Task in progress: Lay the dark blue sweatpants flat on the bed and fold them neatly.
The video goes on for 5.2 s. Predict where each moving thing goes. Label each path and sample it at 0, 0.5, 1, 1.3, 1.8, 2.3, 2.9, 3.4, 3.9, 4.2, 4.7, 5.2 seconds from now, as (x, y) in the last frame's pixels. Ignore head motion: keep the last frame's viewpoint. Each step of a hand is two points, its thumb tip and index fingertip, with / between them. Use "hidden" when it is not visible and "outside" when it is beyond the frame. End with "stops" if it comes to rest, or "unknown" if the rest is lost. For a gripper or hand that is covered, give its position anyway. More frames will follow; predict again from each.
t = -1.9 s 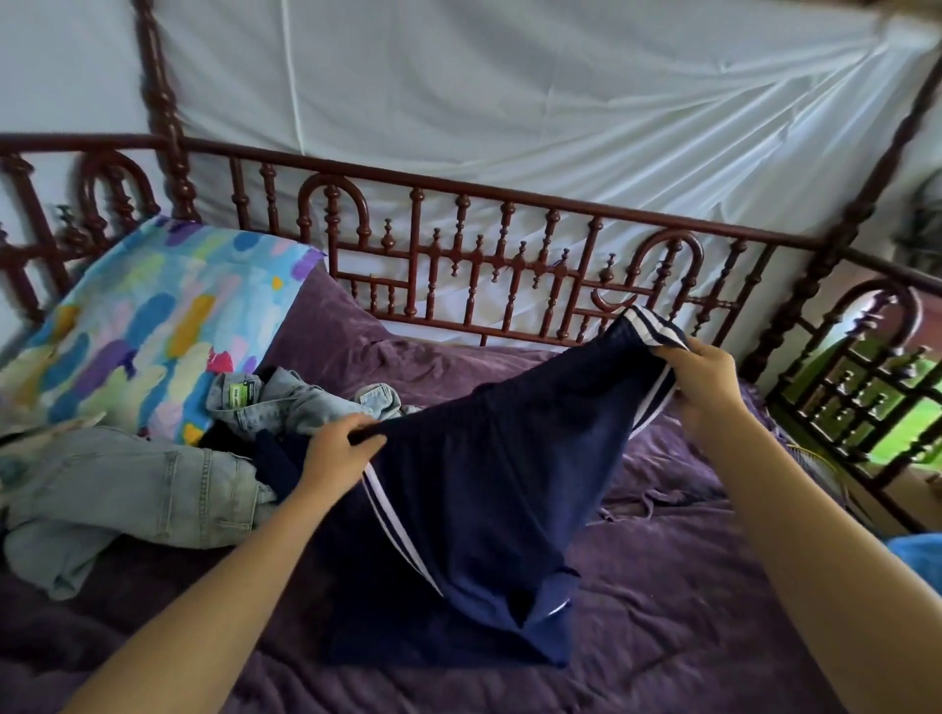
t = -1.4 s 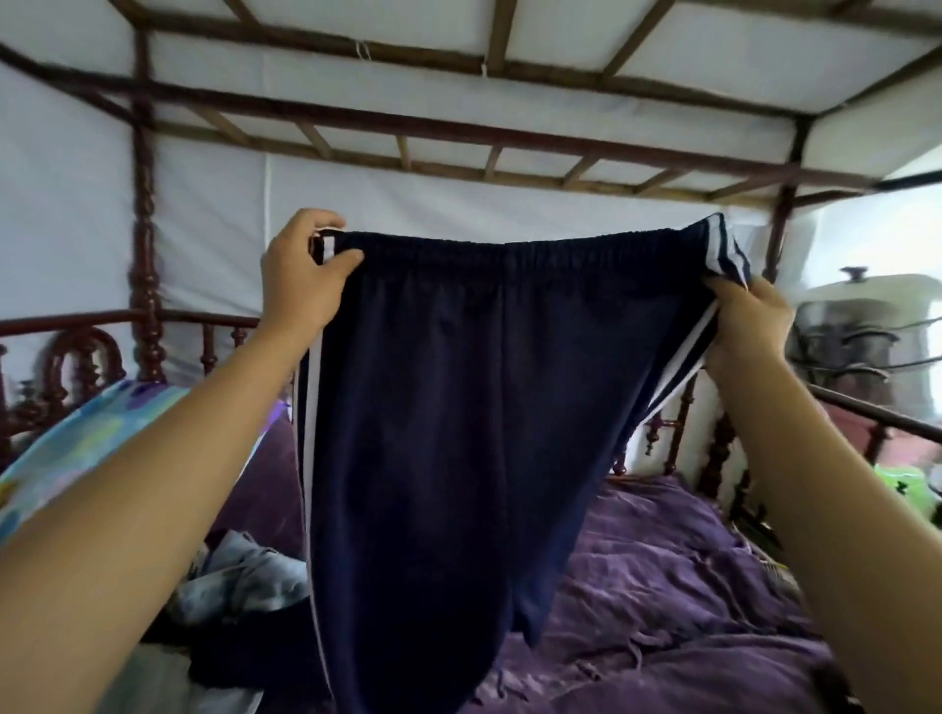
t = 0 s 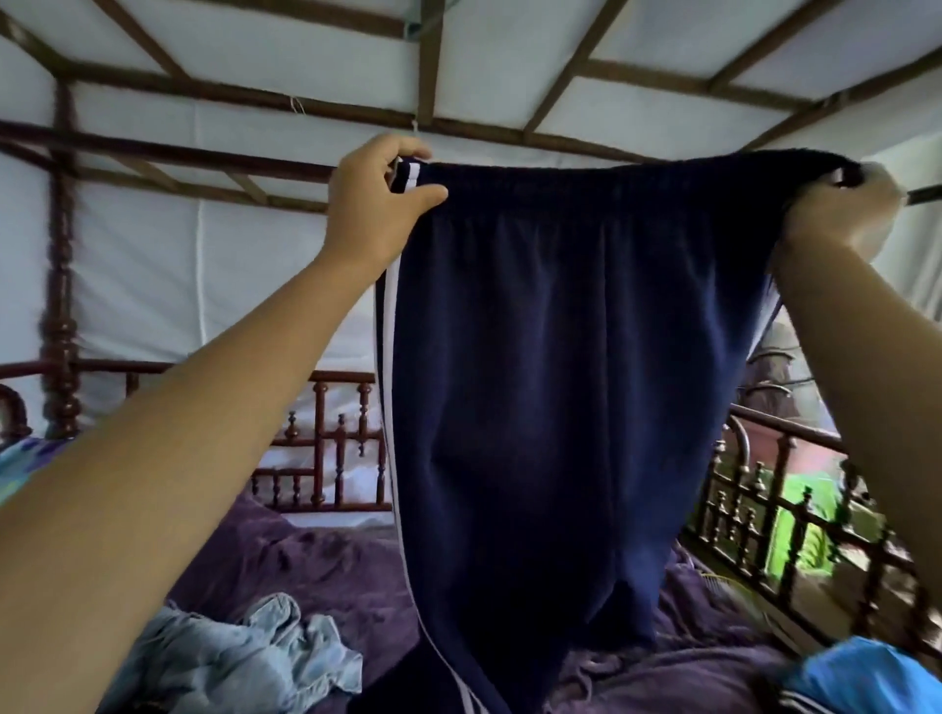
dark blue sweatpants with white stripes: (559, 427) (522, 559) outside outside outside outside outside outside outside outside outside outside
left hand: (441, 178)/(428, 145) (394, 328)/(387, 302) (327, 581)/(323, 547) outside outside outside outside outside outside outside/(161, 710) outside outside
right hand: (828, 173)/(801, 183) (682, 331)/(676, 325) (560, 546)/(562, 541) (548, 710)/(548, 706) (283, 568)/(314, 518) outside outside outside outside outside/(476, 709) outside outside/(589, 697)

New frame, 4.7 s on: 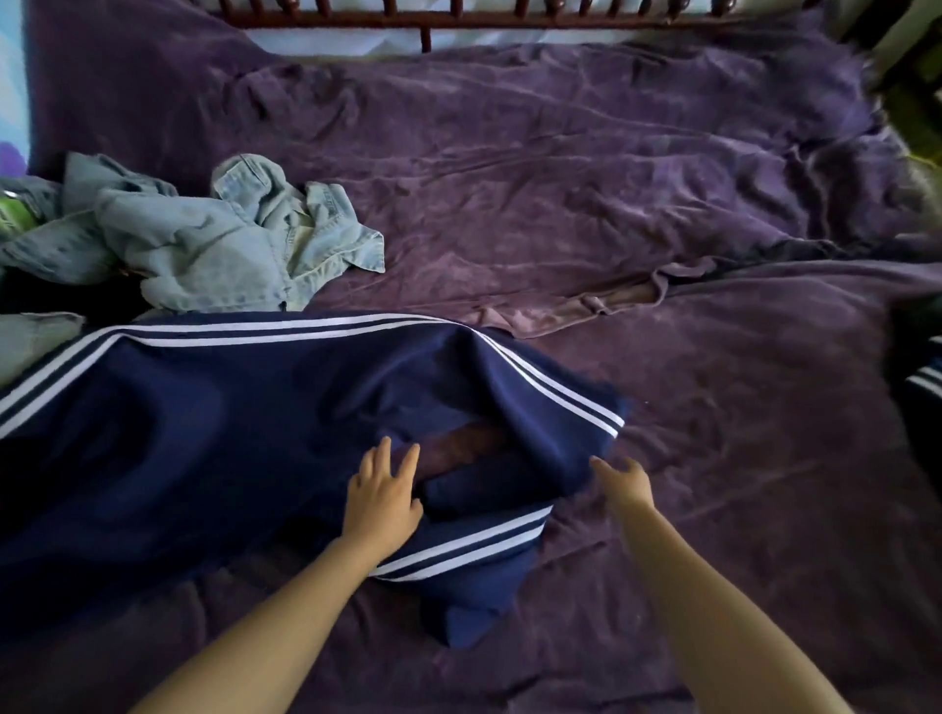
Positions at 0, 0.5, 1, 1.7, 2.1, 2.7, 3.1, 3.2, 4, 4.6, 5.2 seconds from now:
dark blue sweatpants with white stripes: (294, 442) (369, 428) (354, 430) (369, 433) (349, 445) (375, 460) (358, 461) (362, 461) (335, 454) (332, 506) (338, 502)
left hand: (416, 491)/(412, 435) (468, 501)/(442, 456) (477, 558)/(459, 508) (474, 564)/(470, 559) (488, 598)/(496, 608) (530, 541)/(523, 483) (335, 674)/(311, 630) (311, 681)/(282, 628) (201, 609)/(200, 579) outside (150, 707)/(148, 678)
right hand: (588, 462)/(603, 469) (649, 347)/(673, 324) (634, 409)/(648, 411) (732, 349)/(742, 352) (551, 544)/(513, 484) (743, 533)/(739, 533) (715, 567)/(693, 550) (728, 580)/(704, 564) (804, 607)/(804, 596) (812, 659)/(802, 638) (637, 595)/(645, 559)

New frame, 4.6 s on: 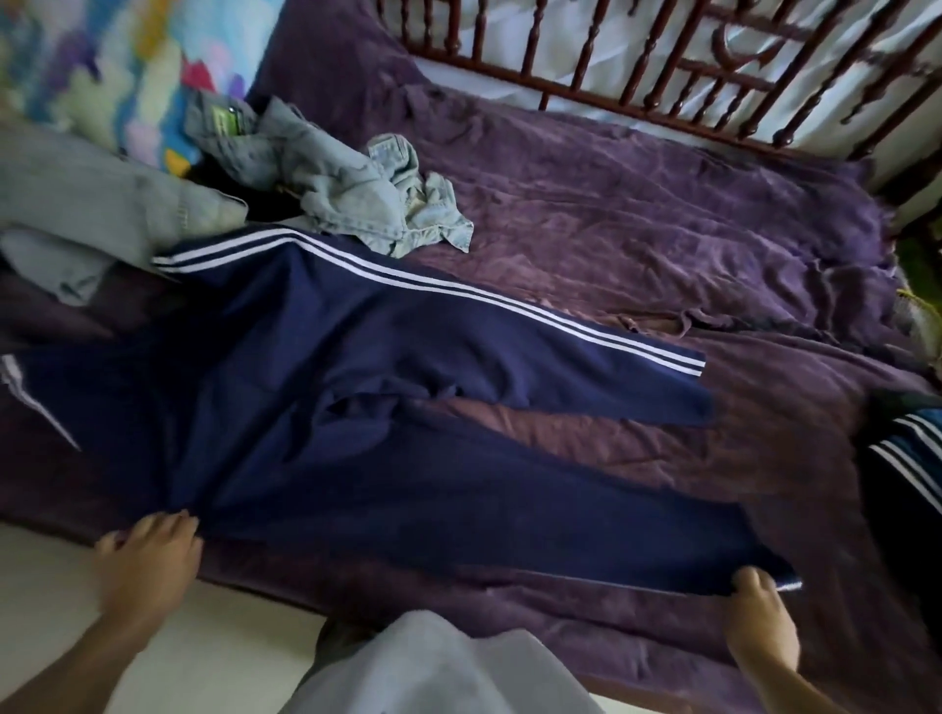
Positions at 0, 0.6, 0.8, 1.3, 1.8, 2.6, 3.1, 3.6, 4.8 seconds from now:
dark blue sweatpants with white stripes: (383, 405) (379, 414) (379, 414) (372, 421) (347, 385) (379, 407) (361, 392) (395, 345) (376, 383)
left hand: (188, 542)/(180, 549) (237, 471)/(235, 457) (223, 390)/(214, 369) (196, 273)/(186, 273) (161, 140)/(137, 109) (109, 351)/(90, 350) outside (19, 245)/(14, 246) (428, 339)/(440, 321)
right hand: (743, 602)/(738, 590) (614, 526)/(625, 509) (502, 437)/(512, 422) (337, 346)/(351, 331) (370, 361)/(383, 355) (274, 481)/(310, 443) (267, 539)/(278, 491) (359, 366)/(365, 371) (568, 445)/(581, 429)

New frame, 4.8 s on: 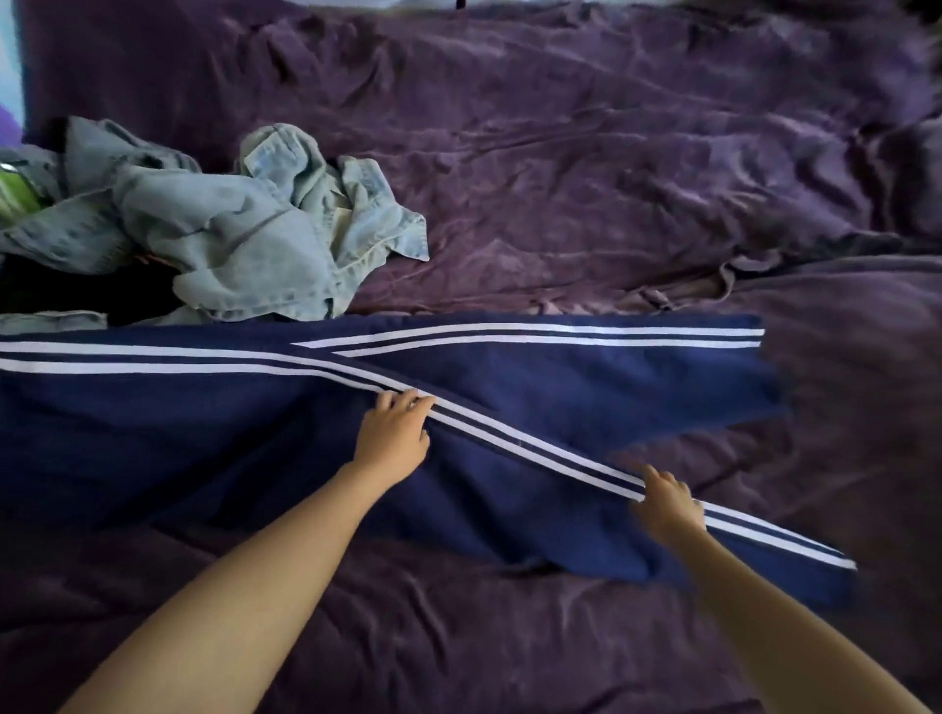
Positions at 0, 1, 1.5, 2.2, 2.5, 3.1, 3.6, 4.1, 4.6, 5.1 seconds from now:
dark blue sweatpants with white stripes: (368, 442) (452, 422) (478, 412) (451, 424) (475, 425) (436, 419) (410, 418) (373, 424) (342, 422) (311, 429)
left hand: (421, 424)/(427, 388) (449, 389)/(437, 347) (417, 326)/(414, 317) (421, 381)/(380, 333) (410, 417)/(377, 382) (234, 421)/(179, 402) (164, 360)/(135, 342) (95, 378)/(91, 369) (110, 372)/(84, 369) (79, 353)/(141, 381)
right hand: (633, 499)/(639, 465) (733, 394)/(762, 373) (779, 373)/(783, 382) (840, 383)/(856, 389) (890, 410)/(917, 421) (689, 389)/(712, 388) (622, 406)/(637, 421) (583, 378)/(602, 391) (353, 385)/(363, 404) (116, 413)/(167, 448)

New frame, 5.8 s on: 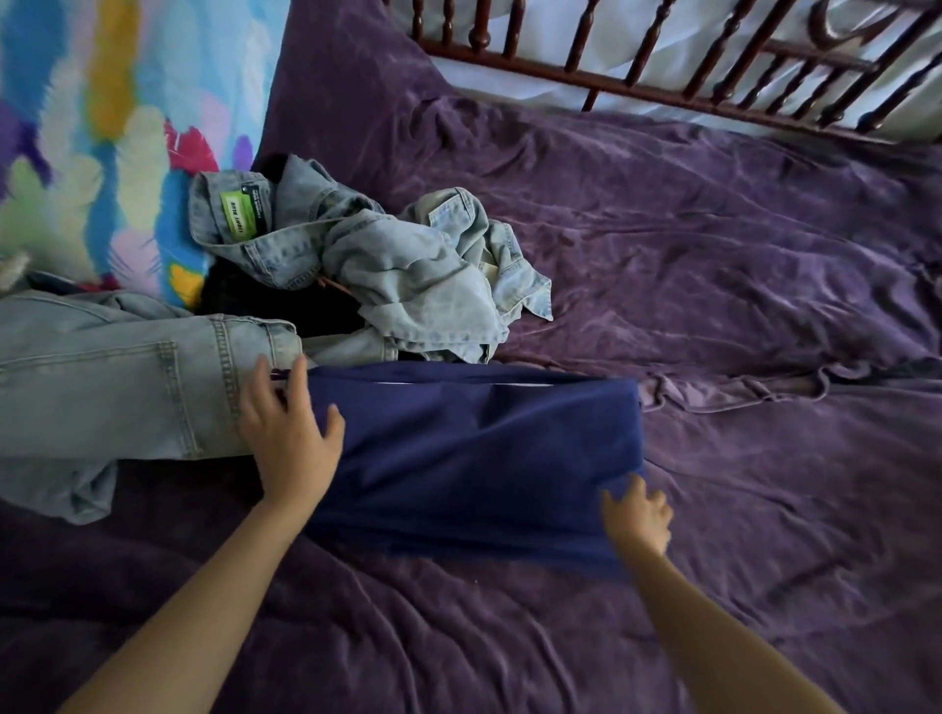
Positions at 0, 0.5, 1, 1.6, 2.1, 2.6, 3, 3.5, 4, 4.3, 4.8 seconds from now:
dark blue sweatpants with white stripes: (464, 464) (491, 456) (674, 593) (668, 607) (584, 553) (551, 528) (556, 522) (595, 543) outside outside outside
left hand: (325, 405)/(299, 362) (321, 408)/(263, 376) (473, 497)/(443, 485) (527, 462)/(558, 489) (475, 490)/(464, 440) outside/(478, 615) (489, 618)/(508, 544) (498, 669)/(509, 563) (733, 679)/(774, 623) outside outside
right hand: (604, 493)/(632, 477) (653, 522)/(655, 527) (867, 667)/(868, 656) (620, 580)/(608, 566) (555, 615)/(558, 567) (565, 664)/(550, 579) (578, 632)/(554, 567) (634, 626)/(605, 563) outside/(902, 643) outside outside

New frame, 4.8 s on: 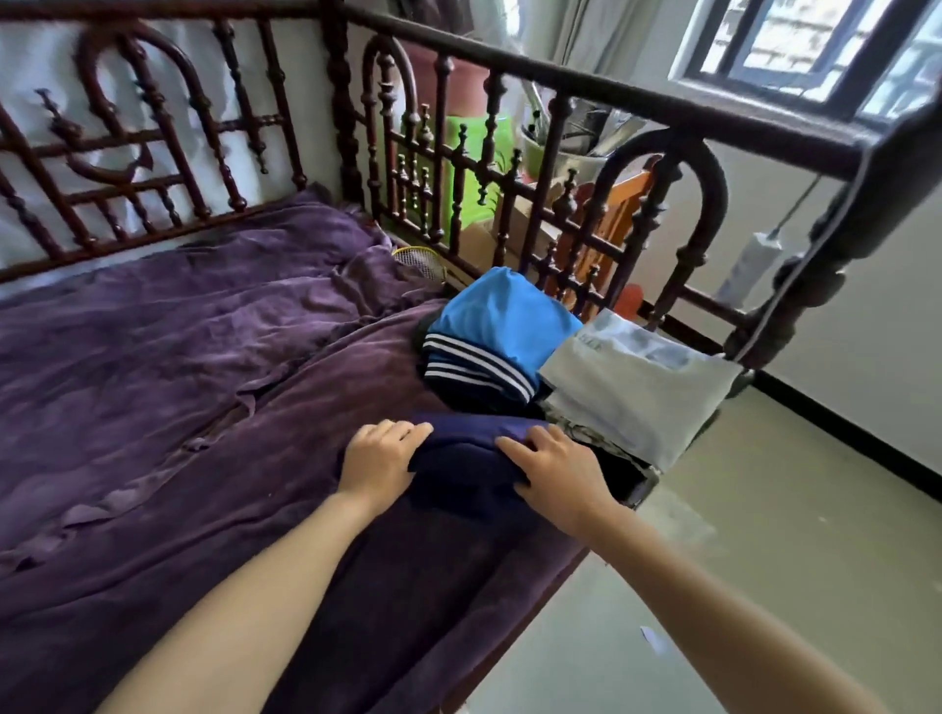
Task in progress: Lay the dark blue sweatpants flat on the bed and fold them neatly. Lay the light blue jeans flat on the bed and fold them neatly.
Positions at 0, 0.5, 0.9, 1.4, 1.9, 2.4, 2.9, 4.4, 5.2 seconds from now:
dark blue sweatpants with white stripes: (468, 464) (524, 493) (524, 493) hidden hidden hidden hidden hidden hidden
left hand: (398, 499)/(418, 451) (377, 513)/(373, 465) (104, 618)/(54, 573) unknown
right hand: (510, 494)/(493, 443) (477, 509)/(482, 489) (256, 539)/(250, 511) outside unknown

